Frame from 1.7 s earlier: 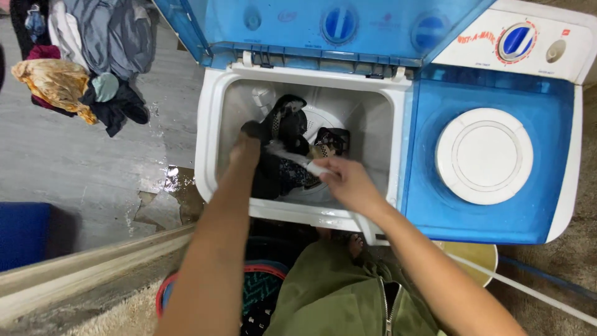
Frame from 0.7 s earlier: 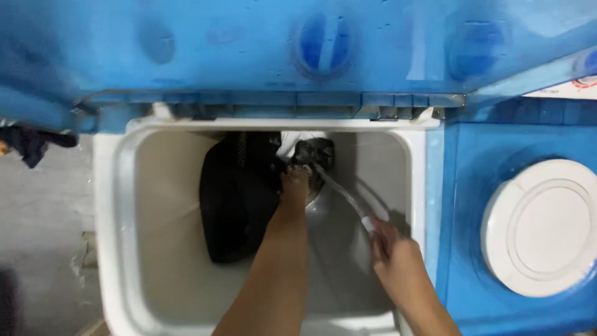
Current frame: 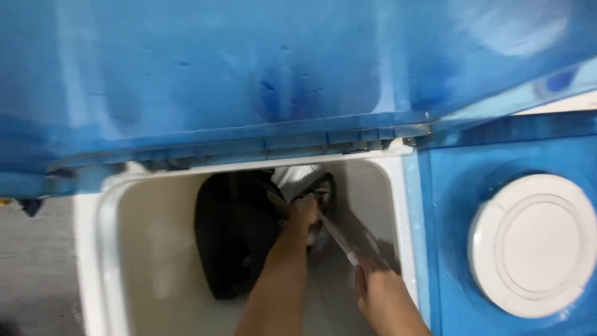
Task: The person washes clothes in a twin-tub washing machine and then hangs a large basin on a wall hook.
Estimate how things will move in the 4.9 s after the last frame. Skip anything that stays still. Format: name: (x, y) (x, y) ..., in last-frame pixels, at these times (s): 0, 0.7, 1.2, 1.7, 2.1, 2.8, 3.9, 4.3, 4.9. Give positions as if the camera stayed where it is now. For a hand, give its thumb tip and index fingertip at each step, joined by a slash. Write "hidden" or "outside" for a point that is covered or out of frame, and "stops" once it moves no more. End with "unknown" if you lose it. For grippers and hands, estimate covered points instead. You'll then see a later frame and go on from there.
white water hose: (358, 266) outside outside outside outside outside outside outside outside
brown and grey floral mat: (312, 199) (338, 208) (347, 238) (360, 264) (347, 272) (345, 270) (319, 269) (302, 257) (320, 267)
left hand: (314, 209)/(310, 198) (340, 236)/(327, 220) (344, 279)/(338, 269) (341, 310)/(342, 295) (348, 317)/(331, 297) (328, 275)/(331, 250) (293, 238)/(287, 198) (279, 228)/(254, 199) (314, 255)/(311, 235)
right hand: (359, 274)/(354, 251) (371, 274)/(380, 233) (366, 274)/(352, 268) (361, 296)/(354, 295) (359, 299)/(356, 316) (348, 316)/(346, 330) outside/(343, 333) outside (342, 331)/(341, 329)

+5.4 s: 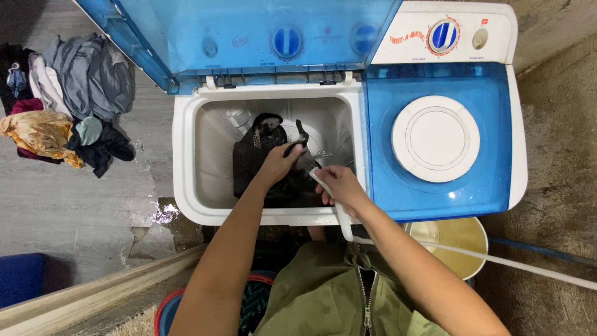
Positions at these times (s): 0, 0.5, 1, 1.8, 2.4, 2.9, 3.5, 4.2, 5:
white water hose: (345, 224) (349, 218) (343, 222) (326, 224) (329, 219) (339, 212) (346, 213) (342, 219) (345, 225)
brown and grey floral mat: (300, 168) (302, 172) (300, 174) (296, 167) (294, 147) (296, 149) (296, 150) (299, 129) (283, 120)
left hand: (301, 147)/(301, 148) (296, 157)/(305, 149) (309, 160)/(300, 148) (286, 146)/(287, 141) (292, 129)/(294, 125) (297, 138)/(292, 128) (294, 134)/(290, 125) (291, 86)/(292, 78) (263, 65)/(264, 58)
right hand: (316, 170)/(314, 180) (325, 167)/(321, 176) (324, 174)/(318, 186) (335, 175)/(327, 175) (309, 170)/(306, 174) (321, 148)/(316, 153) (328, 148)/(320, 151) (324, 166)/(318, 172) (317, 173)/(312, 176)

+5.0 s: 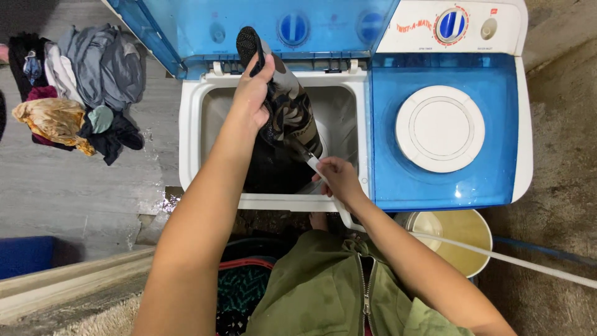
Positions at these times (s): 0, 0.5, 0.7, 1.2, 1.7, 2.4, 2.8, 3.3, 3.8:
white water hose: (346, 217) (354, 221) (354, 222) (354, 222) (363, 221) (368, 221) (370, 222) (364, 222) (352, 219)
brown and grey floral mat: (287, 110) (283, 108) (284, 108) (284, 110) (270, 116) (258, 138) (268, 140) (274, 139) (278, 137)
left hand: (269, 55)/(270, 47) (268, 52)/(267, 45) (270, 54)/(276, 47) (272, 51)/(275, 46) (247, 63)/(253, 53) (229, 99)/(239, 96) (260, 126)/(253, 127) (264, 123)/(260, 124) (277, 121)/(271, 122)
right hand: (319, 165)/(315, 168) (314, 164)/(309, 164) (313, 162)/(307, 161) (317, 160)/(313, 160) (336, 159)/(332, 164) (333, 166)/(329, 169) (328, 170)/(322, 173) (327, 163)/(320, 161) (314, 147)/(306, 145)

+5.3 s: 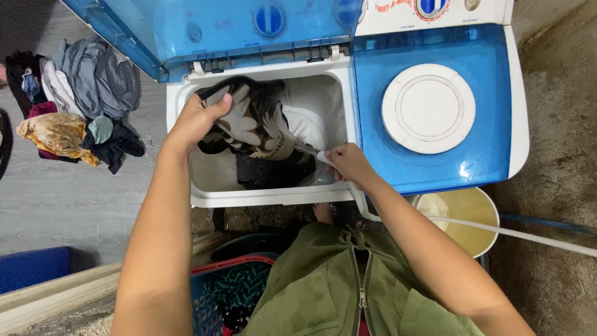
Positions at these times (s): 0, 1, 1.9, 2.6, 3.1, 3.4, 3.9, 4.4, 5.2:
white water hose: (362, 207) (359, 205) (342, 204) (340, 207) (341, 206) (340, 209) (341, 208) (360, 206) (360, 206)
brown and grey floral mat: (252, 121) (248, 126) (254, 132) (261, 132) (259, 142) (262, 142) (274, 153) (250, 138) (207, 102)
left hand: (232, 99)/(230, 92) (234, 84)/(235, 92) (240, 90)/(245, 96) (251, 93)/(263, 101) (251, 106)/(248, 113) (256, 111)/(253, 111) (266, 120)/(258, 123) (244, 97)/(233, 85) (178, 47)/(149, 53)
right hand: (325, 153)/(327, 166) (321, 147)/(319, 157) (289, 134)/(284, 136) (284, 146)/(282, 151) (290, 144)/(286, 148) (285, 153)/(282, 155) (303, 146)/(300, 149) (320, 152)/(317, 160) (319, 147)/(316, 155)

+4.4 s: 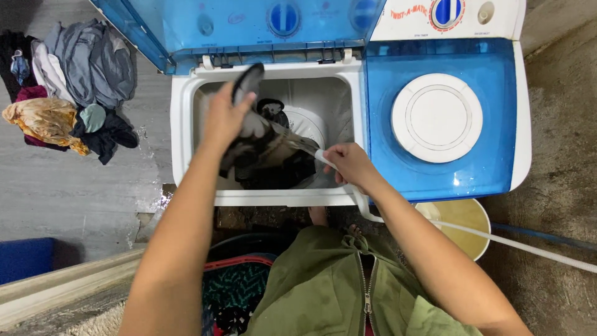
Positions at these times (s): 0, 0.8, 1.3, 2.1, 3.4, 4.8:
white water hose: (364, 209) (363, 209) (360, 208) (353, 210) (335, 202) (352, 199)
brown and grey floral mat: (257, 135) (218, 97) (236, 133) (280, 148) (282, 147) hidden
black mat with dotted backing: (278, 172) (278, 172) (278, 172) (278, 172) (278, 172) (251, 139)
left hand: (254, 94)/(243, 81) (193, 39)/(163, 42) (228, 93)/(208, 83) (272, 142)/(254, 116) (290, 154)/(287, 126) (280, 96)/(273, 99)
right hand: (326, 154)/(322, 161) (326, 149)/(322, 156) (319, 152)/(315, 159) (305, 152)/(304, 159) (299, 158)/(300, 166) (318, 151)/(318, 148)

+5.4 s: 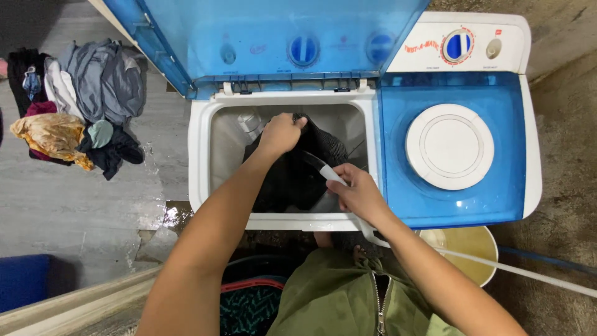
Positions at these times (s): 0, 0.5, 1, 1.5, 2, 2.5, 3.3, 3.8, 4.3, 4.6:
white water hose: (368, 231) (369, 233) (358, 235) (354, 235) (356, 230) (363, 223) (365, 224) (368, 227) (358, 228) (359, 228)
black mat with dotted backing: (298, 166) (292, 160) (290, 165) (294, 156) (290, 153) (291, 151) (292, 152) (290, 161) (279, 170) (279, 168)
left hand: (305, 119)/(296, 125) (295, 109)/(291, 103) (300, 123)/(290, 125) (294, 112)/(291, 114) (281, 109)/(275, 110) (282, 111)/(279, 113) (287, 118)/(282, 117) (285, 116)/(280, 118) (290, 133)/(287, 135) (286, 137)/(284, 133)
right hand: (329, 183)/(329, 178) (332, 175)/(334, 171) (315, 186)/(315, 180) (309, 184)/(307, 179) (322, 172)/(321, 168) (344, 153)/(342, 152) (343, 150)/(342, 149) (328, 168)/(327, 163) (309, 178)/(306, 179) (313, 183)/(312, 187)

